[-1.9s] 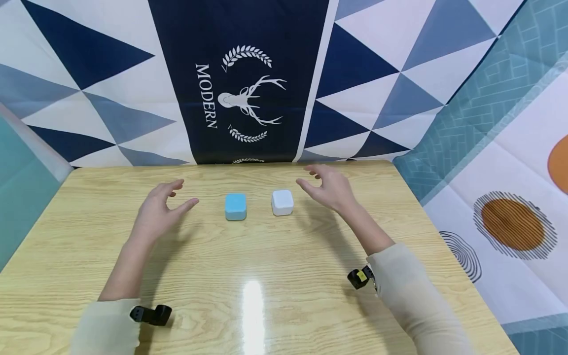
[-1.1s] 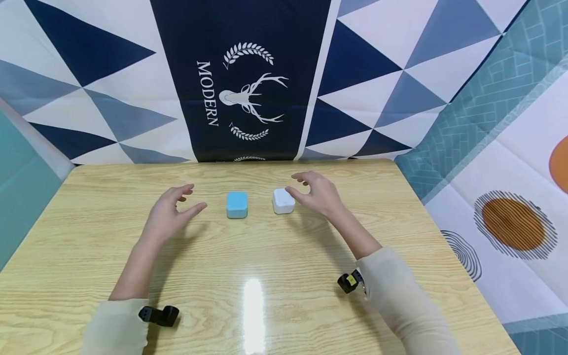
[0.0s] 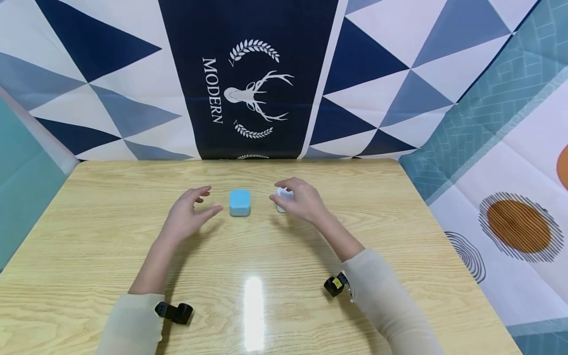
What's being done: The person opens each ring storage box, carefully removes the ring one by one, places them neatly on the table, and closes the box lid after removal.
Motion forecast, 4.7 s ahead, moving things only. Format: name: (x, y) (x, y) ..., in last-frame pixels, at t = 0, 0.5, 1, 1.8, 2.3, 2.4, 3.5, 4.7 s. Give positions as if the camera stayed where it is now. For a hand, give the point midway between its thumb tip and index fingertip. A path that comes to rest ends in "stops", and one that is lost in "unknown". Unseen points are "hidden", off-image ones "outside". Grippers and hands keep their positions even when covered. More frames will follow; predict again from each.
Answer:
left hand: (225, 197) (227, 199) (232, 201) (237, 203) (239, 204) (240, 204) (245, 202) (249, 202)
right hand: (282, 191) (270, 195) (263, 197) (256, 201) (253, 201) (253, 201) (249, 201) (248, 199)

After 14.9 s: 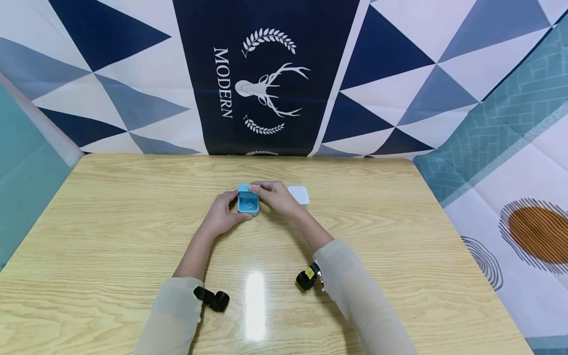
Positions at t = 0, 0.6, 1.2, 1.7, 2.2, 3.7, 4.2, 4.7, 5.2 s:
right hand: (258, 185) (259, 184) (260, 182) (261, 181) (261, 179) (269, 184) (263, 194) (261, 199) (259, 201)

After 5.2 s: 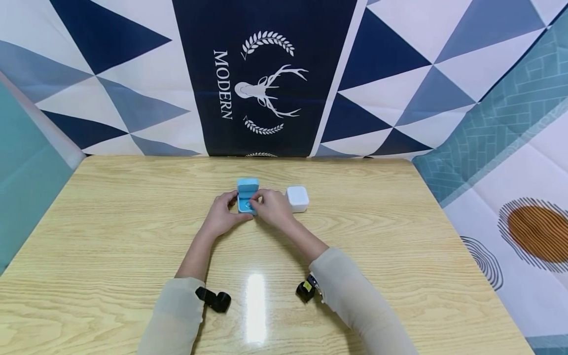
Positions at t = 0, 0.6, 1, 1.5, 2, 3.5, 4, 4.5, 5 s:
small silver ring: (249, 205) (249, 205) (248, 204) hidden hidden (248, 216) (246, 221) (245, 225) (245, 228)
right hand: (259, 202) (258, 202) (257, 203) (257, 204) (260, 206) (259, 214) (259, 218) (258, 221) (257, 224)

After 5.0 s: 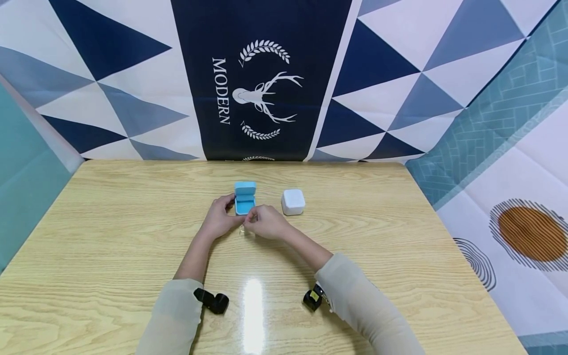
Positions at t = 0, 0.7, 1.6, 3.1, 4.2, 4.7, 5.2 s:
right hand: (254, 226) (255, 229) (255, 232) (253, 231) (261, 199) (266, 186) (262, 181)

